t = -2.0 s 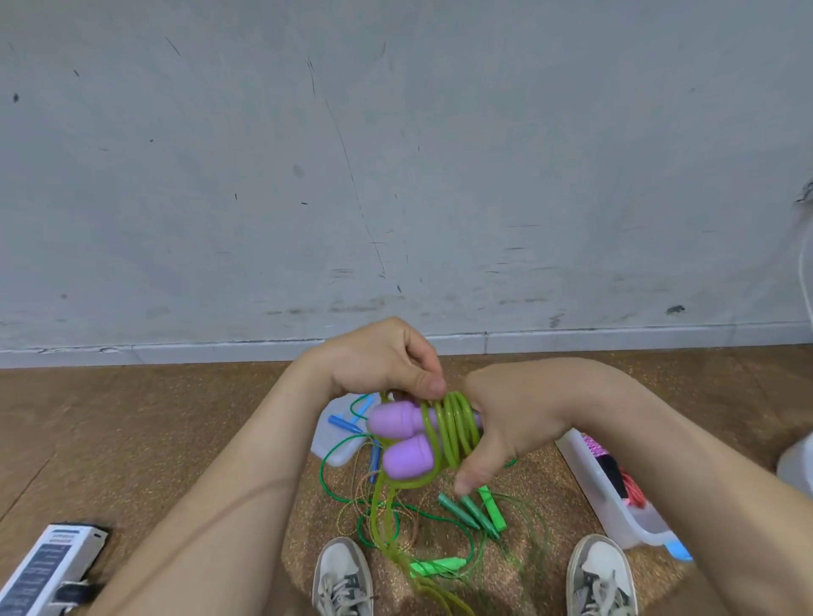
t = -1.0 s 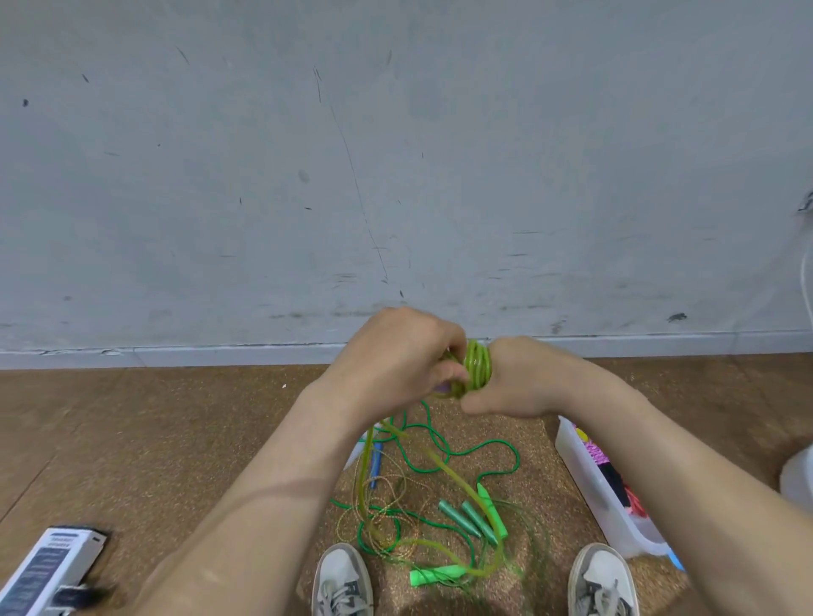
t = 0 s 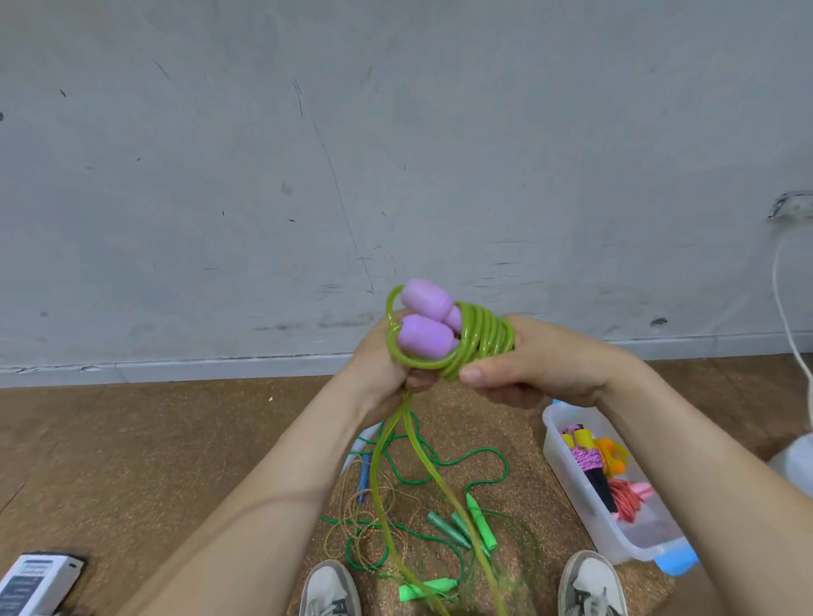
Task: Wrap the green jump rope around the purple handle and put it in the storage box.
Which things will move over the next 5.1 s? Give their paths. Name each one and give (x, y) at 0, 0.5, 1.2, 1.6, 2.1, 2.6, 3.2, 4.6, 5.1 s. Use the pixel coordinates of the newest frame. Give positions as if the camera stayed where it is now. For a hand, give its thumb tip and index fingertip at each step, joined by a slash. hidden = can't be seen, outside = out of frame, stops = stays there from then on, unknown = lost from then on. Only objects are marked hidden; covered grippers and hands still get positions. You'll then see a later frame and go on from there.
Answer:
green jump rope with purple handles: (455, 334) (485, 311) (421, 404) (415, 397) (443, 319) (467, 306) (440, 352) (467, 356) (474, 354)
left hand: (457, 337)/(470, 335) (442, 361)/(438, 356) (423, 364)/(426, 359) (432, 356)/(414, 374) (414, 329)/(422, 349) (409, 350)/(414, 344) (442, 359)/(435, 347) (429, 405)/(448, 412) (447, 416)/(429, 400)
right hand: (466, 388)/(488, 392) (475, 351)/(456, 324) (402, 423)/(457, 434) (403, 410)/(440, 367) (447, 294)/(450, 317) (448, 313)/(464, 284) (408, 389)/(433, 338) (448, 386)/(452, 336) (456, 381)/(462, 340)

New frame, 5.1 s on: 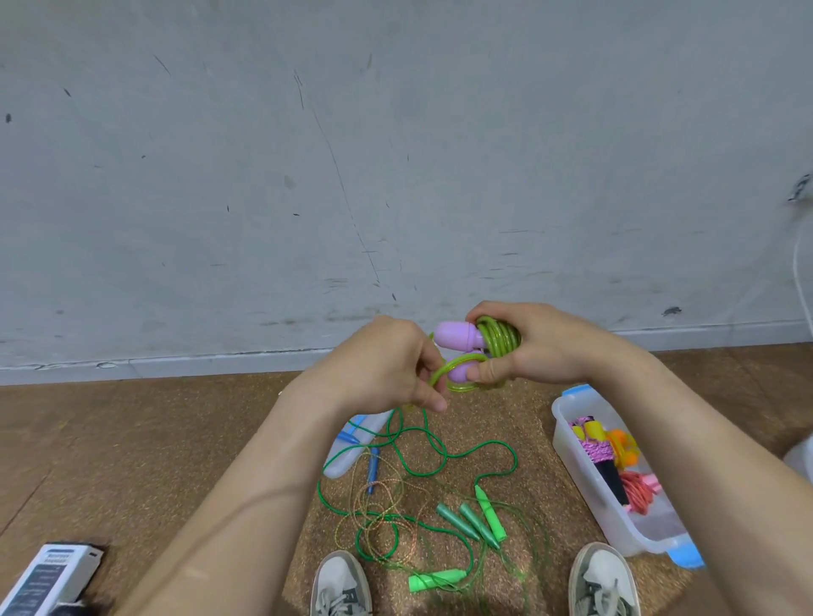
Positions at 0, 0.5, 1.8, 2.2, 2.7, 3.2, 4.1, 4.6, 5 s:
green jump rope with purple handles: (478, 345) (499, 358) (478, 368) (481, 327) (476, 313) (470, 316) (485, 296) (511, 301) (601, 338)
left hand: (451, 408)/(433, 392) (457, 351)/(461, 331) (450, 361)/(458, 330) (446, 314)/(446, 271) (421, 306)/(444, 304) (498, 416)/(443, 288) (513, 377)/(474, 282) (467, 296)/(469, 308) (522, 308)/(552, 321)
right hand: (460, 373)/(466, 332) (478, 372)/(470, 357) (497, 352)/(479, 372) (492, 302)/(462, 340) (479, 269)/(458, 302) (489, 271)/(469, 298) (499, 266)/(466, 300) (481, 330)/(502, 284) (560, 336)/(546, 301)

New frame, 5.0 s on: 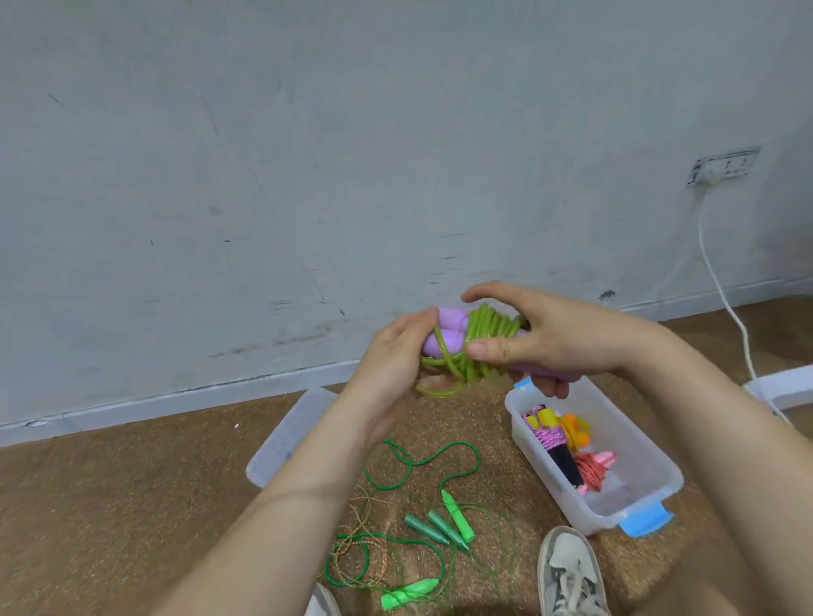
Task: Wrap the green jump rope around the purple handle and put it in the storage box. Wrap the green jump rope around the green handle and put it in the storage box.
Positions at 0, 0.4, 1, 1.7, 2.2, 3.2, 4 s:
green jump rope with purple handles: (473, 343) (557, 366) (594, 431) (582, 413) (574, 404) (563, 425) (563, 425)
translucent green jump rope with dark green handles: (436, 528) (436, 528) (436, 528) (436, 528) (436, 528) (397, 507) (348, 326)
green jump rope with neon green handles: (457, 514) (457, 514) (457, 514) (457, 514) (457, 514) (397, 448) (425, 350)
left hand: (437, 314)/(467, 324) (526, 352)/(557, 356) (573, 411)/(568, 394) (580, 423)/(579, 399) (557, 415)/(573, 397) (346, 457)/(353, 457) (288, 343)/(284, 360)
right hand: (463, 340)/(457, 306) (541, 362)/(542, 340) (597, 453)/(589, 428) (578, 430)/(588, 419) (575, 433)/(582, 408) (389, 457)/(378, 441) (415, 341)/(408, 316)

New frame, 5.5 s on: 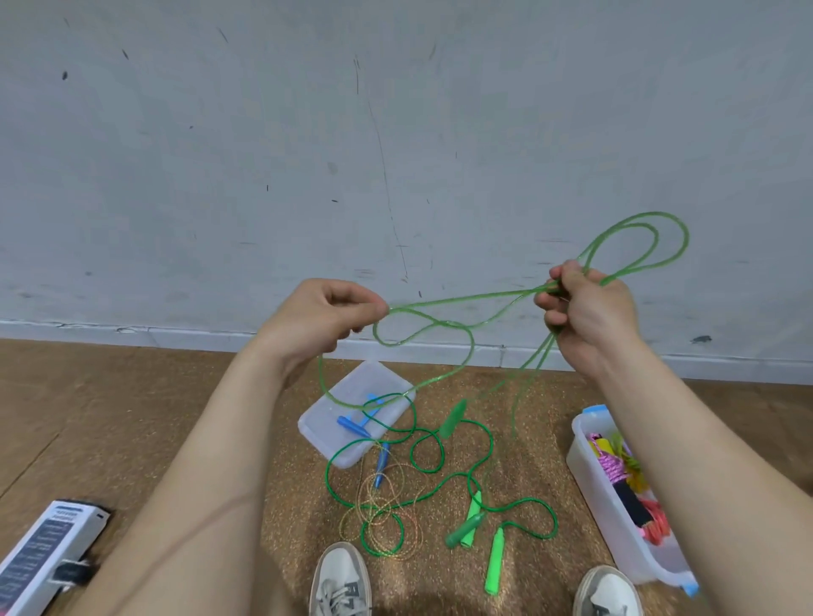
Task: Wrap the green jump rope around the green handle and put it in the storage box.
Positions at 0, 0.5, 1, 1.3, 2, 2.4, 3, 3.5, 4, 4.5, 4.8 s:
translucent green jump rope with dark green handles: (508, 302) (506, 290) (472, 356) (473, 360) (409, 330) (458, 343) (514, 446) (398, 359) (427, 397) (462, 388) (453, 368)
left hand: (387, 308)/(385, 310) (251, 283)/(253, 274) (245, 301)/(262, 273) (260, 331)/(301, 316) (202, 270)/(228, 272) (233, 318)/(230, 286) (500, 383)/(511, 408) (387, 298)/(396, 288) (452, 353)/(463, 379) (460, 344)/(466, 348) (437, 328)/(438, 333)
right hand: (567, 264)/(556, 274) (605, 277)/(591, 284) (542, 325)/(535, 337) (473, 324)/(473, 339) (470, 367)/(489, 379) (463, 359)/(463, 371) (489, 294)/(482, 302) (420, 368)/(405, 411) (468, 310)/(458, 324) (452, 313)/(438, 333) (425, 379)/(432, 393)

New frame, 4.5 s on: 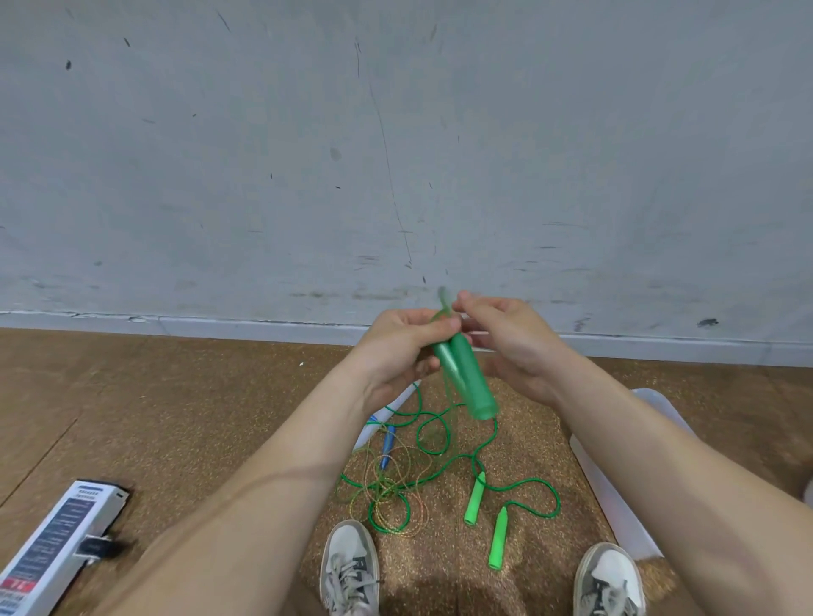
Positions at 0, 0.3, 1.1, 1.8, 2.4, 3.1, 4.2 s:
translucent green jump rope with dark green handles: (462, 366) (454, 346) (462, 333) (498, 282) (477, 375) (477, 316) (455, 413)
left hand: (461, 324)/(467, 328) (439, 309)/(440, 314) (433, 288)/(436, 311) (456, 299)/(459, 307) (485, 360)/(483, 347) (464, 319)/(472, 332) (452, 403)/(466, 377)
right hand: (453, 294)/(439, 314) (427, 358)/(434, 371) (445, 349)/(458, 360) (476, 291)/(489, 302) (446, 398)/(477, 396) (463, 330)/(488, 353) (462, 443)/(489, 422)

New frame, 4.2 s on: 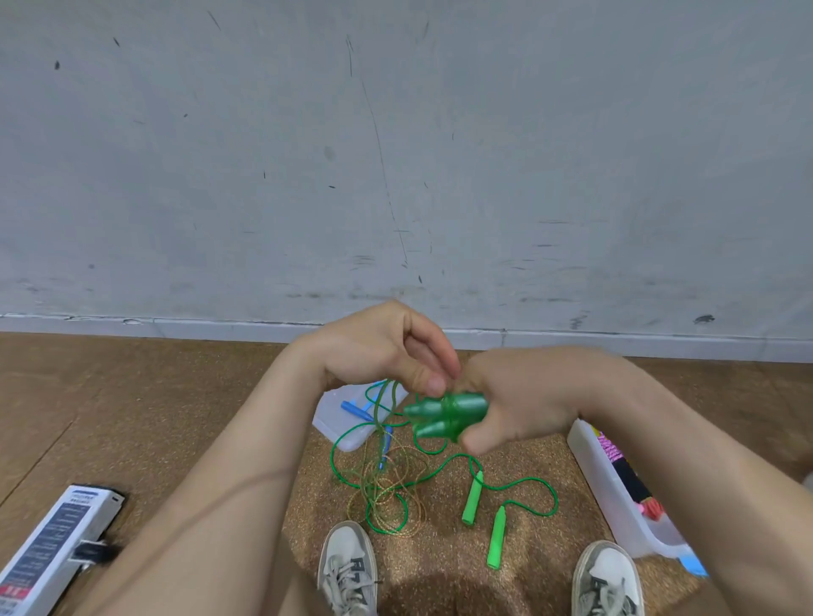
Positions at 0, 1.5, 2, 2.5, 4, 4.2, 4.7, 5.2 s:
translucent green jump rope with dark green handles: (448, 414) (439, 381) (475, 284) (505, 299) (486, 288) (493, 307) (456, 387) (448, 378)
left hand: (446, 404)/(460, 378) (459, 348)/(450, 354) (460, 297)/(453, 344) (494, 328)/(486, 337) (462, 320)/(465, 346) (465, 346)/(460, 350) (468, 352)/(466, 345) (466, 361)/(454, 379)
right hand: (456, 445)/(483, 423) (450, 411)/(476, 387) (475, 329)/(480, 326) (522, 327)/(528, 324) (480, 329)/(488, 310) (494, 332)/(506, 314) (479, 411)/(470, 373) (467, 417)/(425, 365)

